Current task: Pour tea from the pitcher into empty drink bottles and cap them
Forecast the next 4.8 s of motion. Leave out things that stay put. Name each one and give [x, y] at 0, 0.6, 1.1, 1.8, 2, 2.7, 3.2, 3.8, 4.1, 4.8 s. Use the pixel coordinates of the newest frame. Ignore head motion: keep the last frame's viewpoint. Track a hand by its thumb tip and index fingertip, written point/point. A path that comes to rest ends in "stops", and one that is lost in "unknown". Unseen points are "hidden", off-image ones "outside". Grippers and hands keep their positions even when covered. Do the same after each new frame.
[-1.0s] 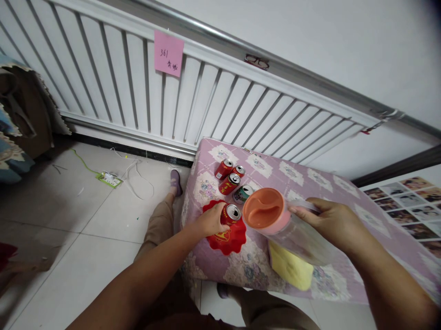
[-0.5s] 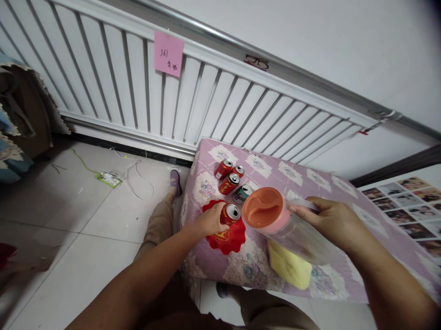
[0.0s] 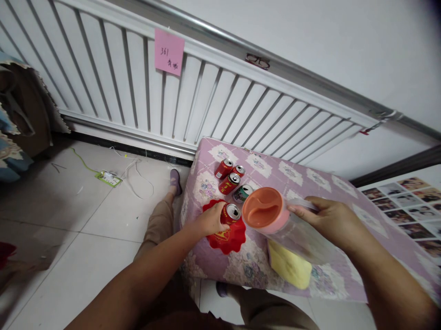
clear pitcher with orange lid: [288, 225] [288, 226] [288, 226] [287, 227] [287, 227] [284, 227] [282, 227] [285, 212] [286, 212] [289, 209]
yellow cloth: [290, 266] [290, 266] [290, 266] [290, 266] [290, 266] [290, 266] [290, 266] [290, 266] [290, 266] [294, 257]

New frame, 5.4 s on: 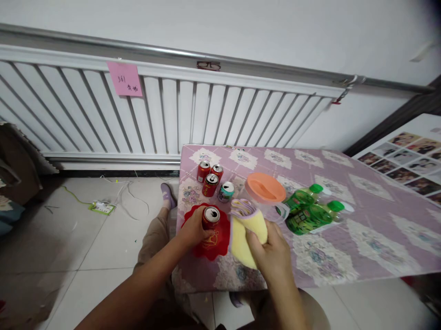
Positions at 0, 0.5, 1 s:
yellow cloth: [247, 235] [212, 222] [214, 223]
right hand: [251, 230]/[251, 219] [212, 217]/[215, 204] [217, 218]/[217, 204]

